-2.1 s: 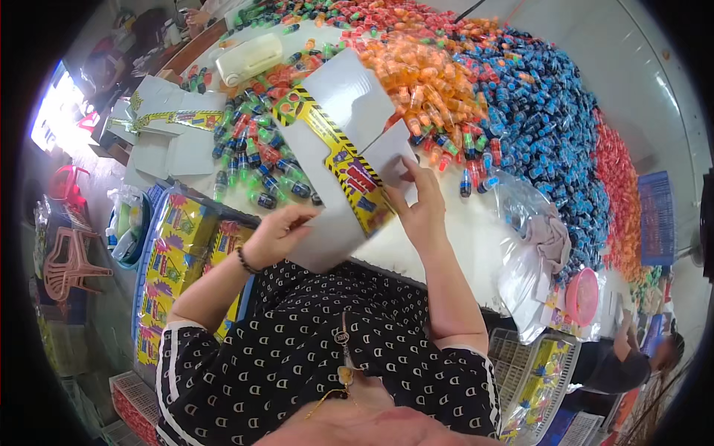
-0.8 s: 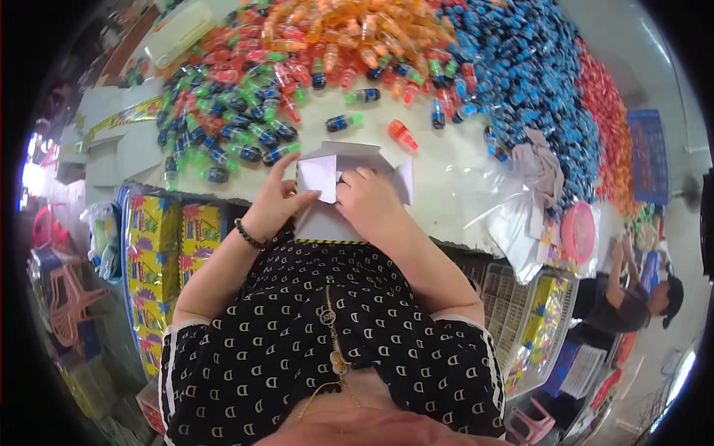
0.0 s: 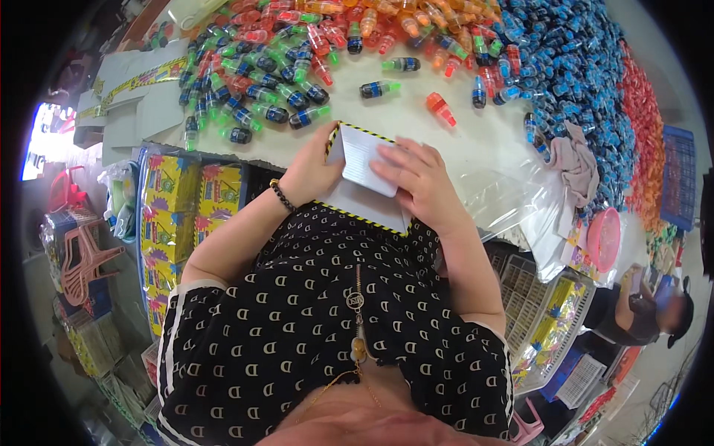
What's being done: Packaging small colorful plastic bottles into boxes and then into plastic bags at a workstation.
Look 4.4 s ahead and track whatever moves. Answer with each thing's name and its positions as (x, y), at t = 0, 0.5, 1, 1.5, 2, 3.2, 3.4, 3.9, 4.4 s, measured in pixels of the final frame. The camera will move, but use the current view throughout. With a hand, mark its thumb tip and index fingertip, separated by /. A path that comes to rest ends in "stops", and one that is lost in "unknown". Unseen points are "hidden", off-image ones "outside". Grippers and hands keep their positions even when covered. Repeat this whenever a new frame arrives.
yellow printed cardboard box: (366, 181) (371, 185) (375, 187) (363, 186) (364, 186) (347, 179) (352, 178) (359, 167) (369, 177)
stack of clear plastic bags: (530, 217) (530, 217) (530, 217) (530, 217) (530, 217) (519, 222) (497, 220) stops
left hand: (341, 159)/(336, 121) (347, 175)/(338, 127) (366, 226)/(387, 176) (335, 169)/(342, 129) (325, 161)/(343, 135) (317, 152)/(333, 131) (332, 142)/(340, 130) (337, 134)/(336, 141) (352, 143)/(352, 139)
right hand: (396, 191)/(377, 156) (388, 187)/(392, 130) (436, 169)/(408, 144) (413, 179)/(419, 145) (586, 190)/(606, 193) (566, 195)/(576, 179) (539, 158)/(537, 134) (674, 196)/(679, 183) (498, 65)/outside

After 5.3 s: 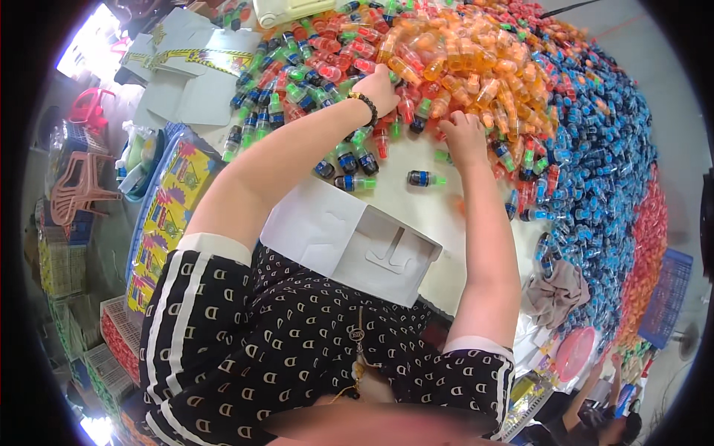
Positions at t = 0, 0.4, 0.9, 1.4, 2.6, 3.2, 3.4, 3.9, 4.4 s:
bunch of red bottles: hidden hidden (403, 73) (391, 180) (353, 283) (355, 280) (366, 287) stops
red bottle: (473, 214) (473, 214) (473, 214) (473, 214) (473, 214) (473, 214) (473, 214) (482, 215) (432, 103)
left hand: (400, 101)/(381, 76) (400, 109)/(418, 108) (410, 84)/(411, 76) (400, 164)/(413, 153) (370, 271)/(384, 267) (375, 262)/(395, 260) (388, 256)/(405, 252) (466, 224)/(467, 220) (450, 124)/(427, 121)
right hand: (451, 133)/(447, 128) (442, 125)/(443, 115) (437, 143)/(443, 136) (490, 186)/(489, 175) (374, 306)/(367, 294) (373, 300)/(378, 272) (402, 298)/(401, 269) (530, 205)/(531, 193) (460, 163)/(456, 148)

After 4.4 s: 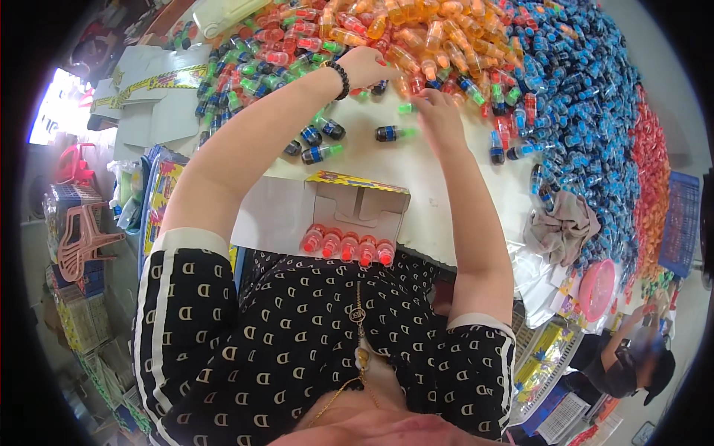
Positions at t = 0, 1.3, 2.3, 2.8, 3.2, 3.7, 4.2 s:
red bottle: (379, 60) hidden hidden hidden (306, 231) stops
bunch of green-capped dark bottles: hidden (331, 67) (363, 233) (360, 236) (353, 239) stops
orange bottle: hidden hidden hidden hidden (390, 79) (397, 111) (400, 118)
left hand: (401, 75)/(378, 79) (322, 42)/(325, 45) (341, 244)/(352, 220) (347, 240)/(356, 224) (371, 75)/(398, 53) (393, 119)/(406, 89) (391, 128)/(405, 110)
right hand: (425, 111)/(416, 98) (366, 105)/(376, 96) (367, 241)/(364, 222) (401, 231)/(394, 200) (556, 144)/(568, 143) (501, 131)/(515, 131) (408, 220)/(407, 191)

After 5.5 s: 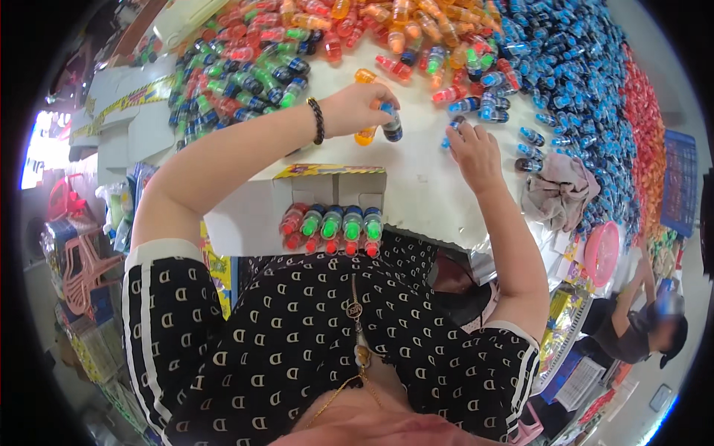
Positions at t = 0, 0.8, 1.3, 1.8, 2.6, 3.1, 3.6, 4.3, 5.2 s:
bunch of blue-capped dark bottles: (390, 123) (337, 208) (337, 209) (344, 205) stops
orange bottle: (365, 134) hidden hidden (286, 202) stops
bunch of orange bottles: hidden hidden hidden hidden hidden hidden (360, 60) (357, 96) (356, 103)
left hand: (389, 120)/(394, 108) (306, 230)/(326, 199) (297, 214)/(319, 195) unknown
right hand: (460, 148)/(451, 128) (353, 214)/(341, 202) (360, 218)/(344, 196) (391, 144)/(381, 129) (332, 139)/(325, 123) (388, 61)/(386, 49) (466, 52)/(455, 53) (437, 41)/(433, 29) (428, 79)/(427, 79)

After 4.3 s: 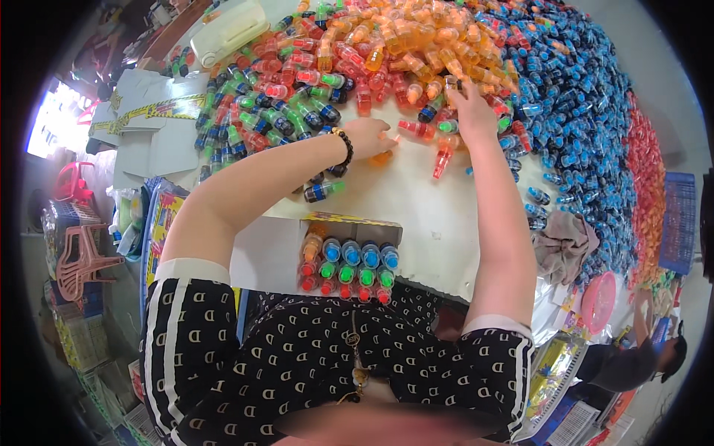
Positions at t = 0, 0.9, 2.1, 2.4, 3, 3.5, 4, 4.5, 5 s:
yellow printed cardboard box: (337, 256) (337, 256) (325, 257) (319, 247) (348, 248) (373, 263) stops
clear plastic bag: hidden hidden hidden hidden (520, 301) (528, 289) (407, 161) (396, 177) (402, 155)
bunch of orange bottles: (383, 151) (381, 158) (326, 228) (387, 233) (387, 233) (387, 233) hidden hidden hidden
left hand: (391, 147)/(389, 130) (401, 156)/(388, 143) (334, 215)/(324, 212) (308, 203)/(312, 203) (338, 205)/(336, 198) (338, 148)/(363, 145) (379, 195)/(380, 185) (354, 161)/(360, 168) (410, 170)/(430, 190)
right hand: (459, 101)/(456, 89) (448, 138)/(447, 138) (348, 249)/(334, 234) (312, 245)/(310, 242) (483, 285)/(502, 278) (514, 299)/(514, 297) (386, 232)/(389, 231) (418, 210)/(426, 200) (504, 199)/(500, 190)

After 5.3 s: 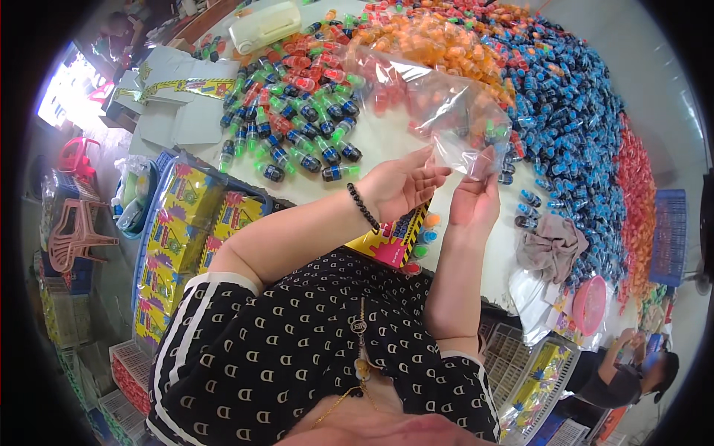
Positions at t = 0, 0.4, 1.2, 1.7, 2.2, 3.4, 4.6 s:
clear plastic bag: (435, 111) (461, 133) (376, 123) (382, 138) (381, 135) (398, 154) (414, 150)
left hand: (423, 146)/(436, 162) (469, 171)/(472, 217) (424, 142)/(423, 146) (384, 146)/(379, 127) (382, 144)/(381, 132) (367, 148)/(345, 153) (350, 176)/(356, 171)
right hand: (496, 170)/(491, 150) (521, 166)/(521, 143) (439, 161)/(443, 147) (435, 140)/(433, 138) (405, 145)/(405, 142) (435, 157)/(446, 157) (451, 223)/(451, 214)

